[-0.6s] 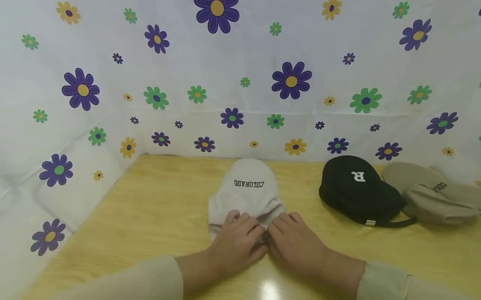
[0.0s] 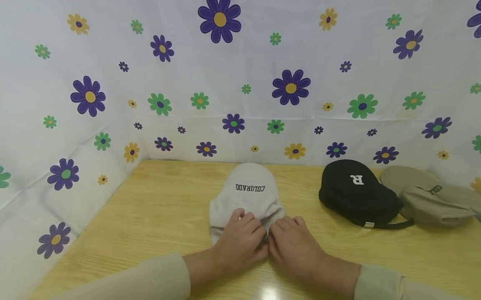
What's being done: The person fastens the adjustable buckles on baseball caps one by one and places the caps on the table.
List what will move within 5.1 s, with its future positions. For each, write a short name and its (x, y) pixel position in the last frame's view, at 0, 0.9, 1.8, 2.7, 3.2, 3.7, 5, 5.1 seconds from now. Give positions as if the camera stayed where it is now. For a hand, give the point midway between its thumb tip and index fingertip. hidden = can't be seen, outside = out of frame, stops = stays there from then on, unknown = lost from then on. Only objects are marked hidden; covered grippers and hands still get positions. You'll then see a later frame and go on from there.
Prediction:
left hand: (255, 235) (260, 226) (258, 227) stops
right hand: (263, 233) (268, 223) (264, 227) (264, 226) (266, 227) (268, 226) (274, 224) (274, 224)

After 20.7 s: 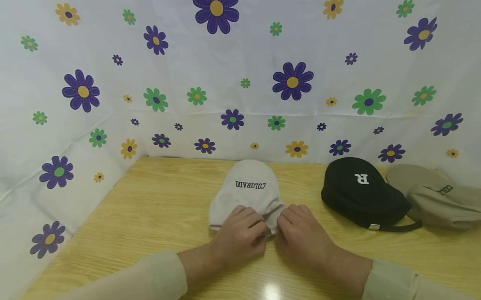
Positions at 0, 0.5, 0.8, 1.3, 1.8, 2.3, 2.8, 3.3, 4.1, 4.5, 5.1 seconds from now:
left hand: (255, 228) (256, 227) (257, 226) (257, 227) (258, 226) (257, 224) (257, 225) (256, 224) (255, 217) (251, 218) (256, 218)

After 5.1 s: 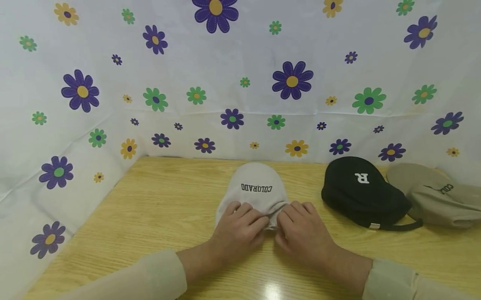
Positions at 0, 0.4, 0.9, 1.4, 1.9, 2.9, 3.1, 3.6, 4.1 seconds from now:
left hand: (256, 218) (258, 221) (260, 227) (261, 222) (257, 225) (257, 228) (257, 230) (260, 229) (261, 228)

